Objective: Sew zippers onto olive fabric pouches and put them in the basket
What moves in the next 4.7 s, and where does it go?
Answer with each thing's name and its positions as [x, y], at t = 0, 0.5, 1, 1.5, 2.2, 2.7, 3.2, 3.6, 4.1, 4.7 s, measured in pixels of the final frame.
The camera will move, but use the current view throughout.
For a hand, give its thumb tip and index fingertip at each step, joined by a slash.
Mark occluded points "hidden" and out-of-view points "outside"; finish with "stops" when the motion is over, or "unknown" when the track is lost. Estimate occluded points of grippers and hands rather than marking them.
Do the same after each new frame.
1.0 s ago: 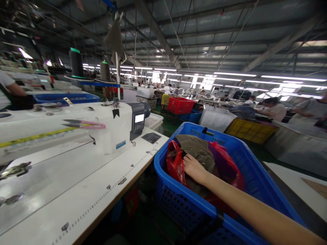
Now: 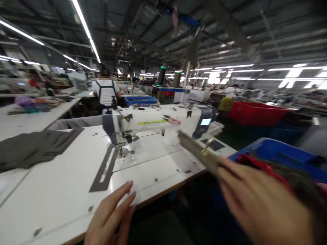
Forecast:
olive fabric zipper pouch: [204, 155] [152, 181] [152, 186] [150, 194] [149, 188] [150, 177] [150, 178] [149, 176] stops
olive slotted zipper facing strip: [105, 168] [105, 168] [105, 168] [105, 168] [105, 168] [105, 168] [105, 168] [105, 168] [105, 168] [105, 209]
left hand: [131, 215]/[137, 197] [123, 199]/[133, 193] [142, 187]/[141, 191] [128, 200]/[132, 185] [134, 207]/[132, 170] [134, 207]/[132, 166] [137, 206]/[132, 164] [138, 201]/[132, 164] [133, 197]/[127, 160] outside/[105, 196]
right hand: [203, 198]/[191, 183] [156, 199]/[155, 195] [161, 189]/[163, 192] [136, 162]/[138, 164] [150, 159]/[158, 163] [153, 145]/[154, 155] [147, 158]/[146, 148] [139, 173]/[138, 162] [134, 174]/[132, 162] [135, 169]/[129, 161]

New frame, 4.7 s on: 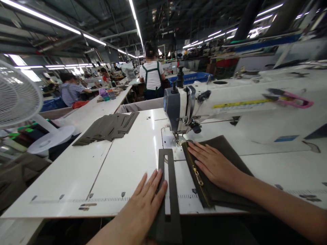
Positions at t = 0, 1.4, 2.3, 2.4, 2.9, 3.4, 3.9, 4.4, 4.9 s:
olive fabric zipper pouch: [217, 171] [214, 172] [217, 173] [217, 173] [214, 171] [216, 175] [214, 171] [208, 159] [208, 158]
olive slotted zipper facing strip: [168, 191] [179, 183] [179, 179] [177, 179] [173, 177] [185, 179] [188, 177] [187, 167] [188, 168]
left hand: [158, 230]/[171, 183] [180, 162]/[185, 157] [179, 160]/[185, 158] [178, 160]/[184, 157] [180, 160]/[188, 156] [182, 161]/[185, 158] [180, 162]/[183, 160] [179, 151]/[180, 150] [179, 151]/[182, 149]
right hand: [197, 160]/[187, 149] [189, 164]/[180, 150] [191, 166]/[183, 151] [191, 167]/[183, 150] [188, 169]/[182, 148] [196, 168]/[182, 153] [196, 168]/[184, 152] [192, 156]/[180, 142] [193, 155]/[181, 141]

